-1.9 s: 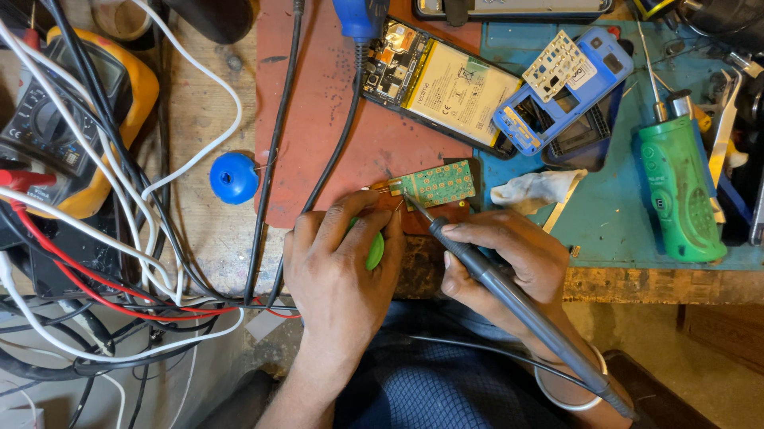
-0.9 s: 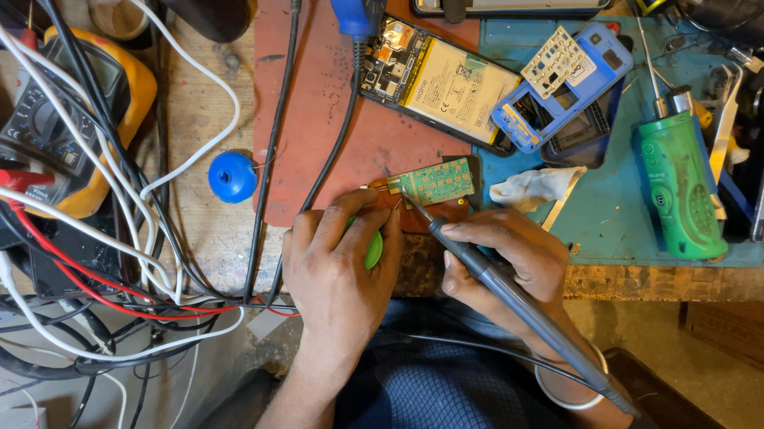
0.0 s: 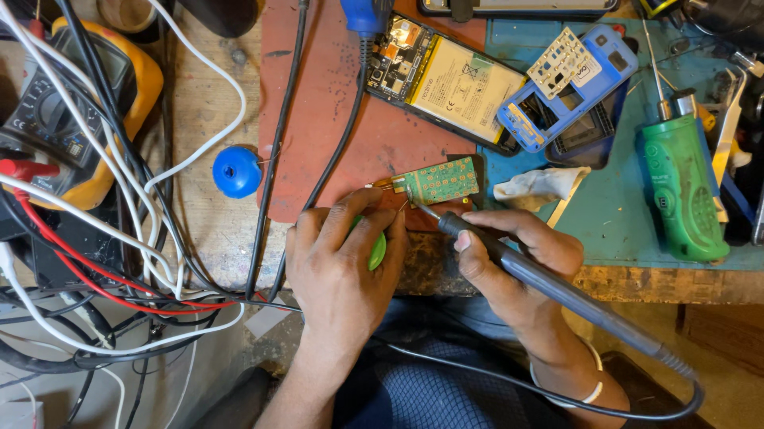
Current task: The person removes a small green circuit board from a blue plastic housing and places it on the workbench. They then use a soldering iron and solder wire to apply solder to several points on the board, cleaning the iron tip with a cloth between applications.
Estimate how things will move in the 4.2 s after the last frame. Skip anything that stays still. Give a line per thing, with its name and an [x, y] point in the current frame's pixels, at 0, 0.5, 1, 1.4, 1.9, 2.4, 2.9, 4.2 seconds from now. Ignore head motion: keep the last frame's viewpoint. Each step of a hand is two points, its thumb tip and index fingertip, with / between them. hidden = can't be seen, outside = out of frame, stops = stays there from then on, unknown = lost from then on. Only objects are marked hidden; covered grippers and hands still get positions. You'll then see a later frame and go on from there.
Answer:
grey soldering iron: [544, 280] [541, 281] [533, 280] [532, 277] [530, 277] [553, 296] [708, 366] [547, 302]
green solder wire spool: [374, 248] [374, 248] [373, 248] [373, 248] [372, 248] [370, 247] [339, 239] [386, 269]
left hand: [398, 221]/[392, 204] [398, 222]/[393, 204] [397, 223]/[393, 206] [397, 224]/[392, 206] [395, 224]/[392, 208] [394, 218]/[392, 203] [367, 209]/[364, 200] [402, 232]/[394, 223]
right hand: [462, 237]/[473, 213] [460, 237]/[475, 213] [456, 234]/[468, 208] [456, 231]/[468, 205] [457, 234]/[465, 208] [512, 258]/[542, 239] [678, 341]/[763, 365] [476, 262]/[497, 231]

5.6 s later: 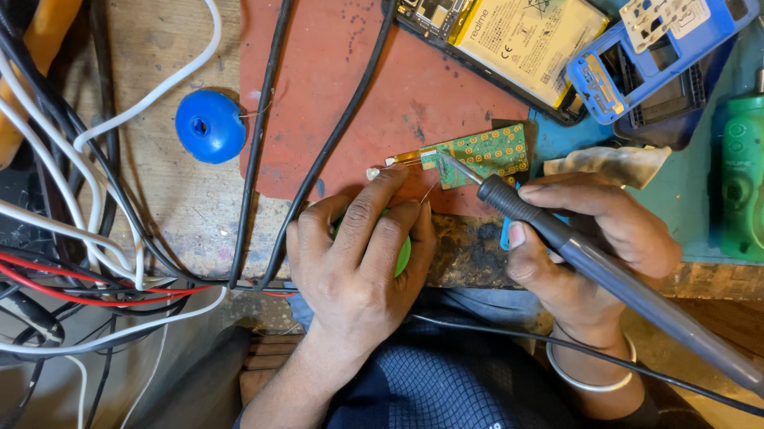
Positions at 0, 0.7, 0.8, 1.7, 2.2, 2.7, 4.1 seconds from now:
grey soldering iron: [597, 265] [598, 274] [600, 277] [678, 352] [629, 300] [602, 335] [605, 269]
green solder wire spool: [398, 251] [396, 251] [395, 251] [323, 223] [318, 219] [374, 240] [396, 254]
left hand: [416, 207]/[413, 198] [416, 205]/[412, 194] [411, 208]/[408, 196] [346, 186]/[348, 188] [345, 185]/[344, 188] [400, 196]/[395, 191] [417, 210]/[411, 200]
right hand: [510, 222]/[542, 189] [505, 252]/[535, 194] [500, 248]/[530, 194] [633, 340]/[722, 354] [608, 282]/[666, 291] [564, 294]/[610, 244] [496, 202]/[515, 185]

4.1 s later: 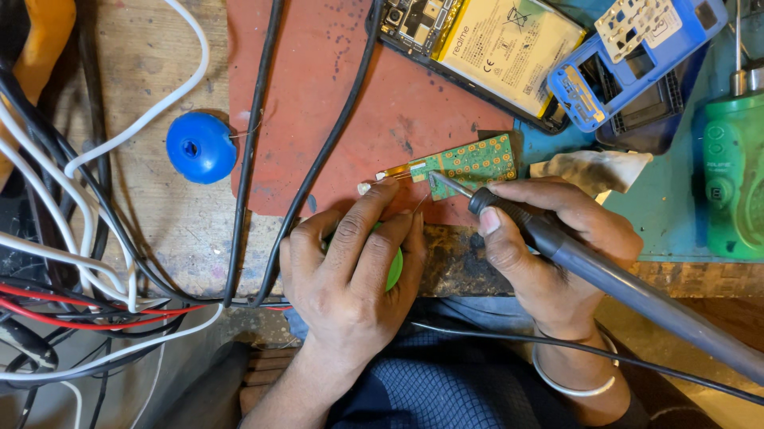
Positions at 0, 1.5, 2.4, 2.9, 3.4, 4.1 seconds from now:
grey soldering iron: [597, 272] [594, 282] [592, 285] [587, 282] [583, 281] [592, 285]

